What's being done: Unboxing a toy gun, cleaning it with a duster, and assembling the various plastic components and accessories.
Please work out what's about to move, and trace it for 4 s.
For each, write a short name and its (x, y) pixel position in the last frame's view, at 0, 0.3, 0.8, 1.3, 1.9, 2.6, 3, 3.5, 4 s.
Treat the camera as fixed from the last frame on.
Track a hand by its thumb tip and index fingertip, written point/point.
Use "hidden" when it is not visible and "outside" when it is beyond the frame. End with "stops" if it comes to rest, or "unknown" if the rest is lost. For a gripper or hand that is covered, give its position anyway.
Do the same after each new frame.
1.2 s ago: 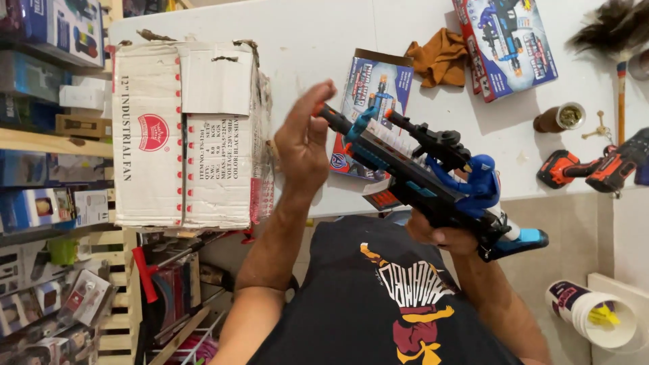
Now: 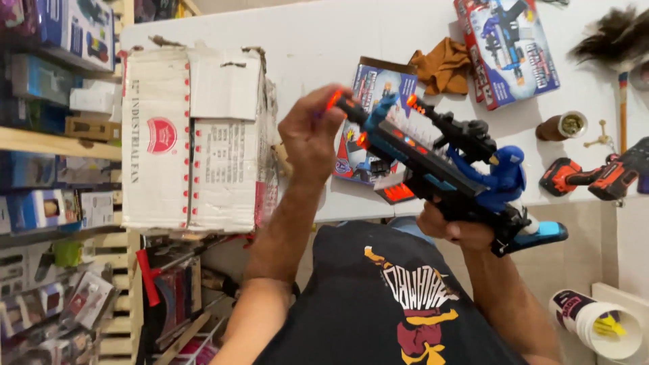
right hand: (444, 231)/(437, 225) (451, 236)/(434, 204) (442, 226)/(429, 198) (445, 228)/(429, 203) (441, 229)/(424, 207) (442, 229)/(435, 237) stops

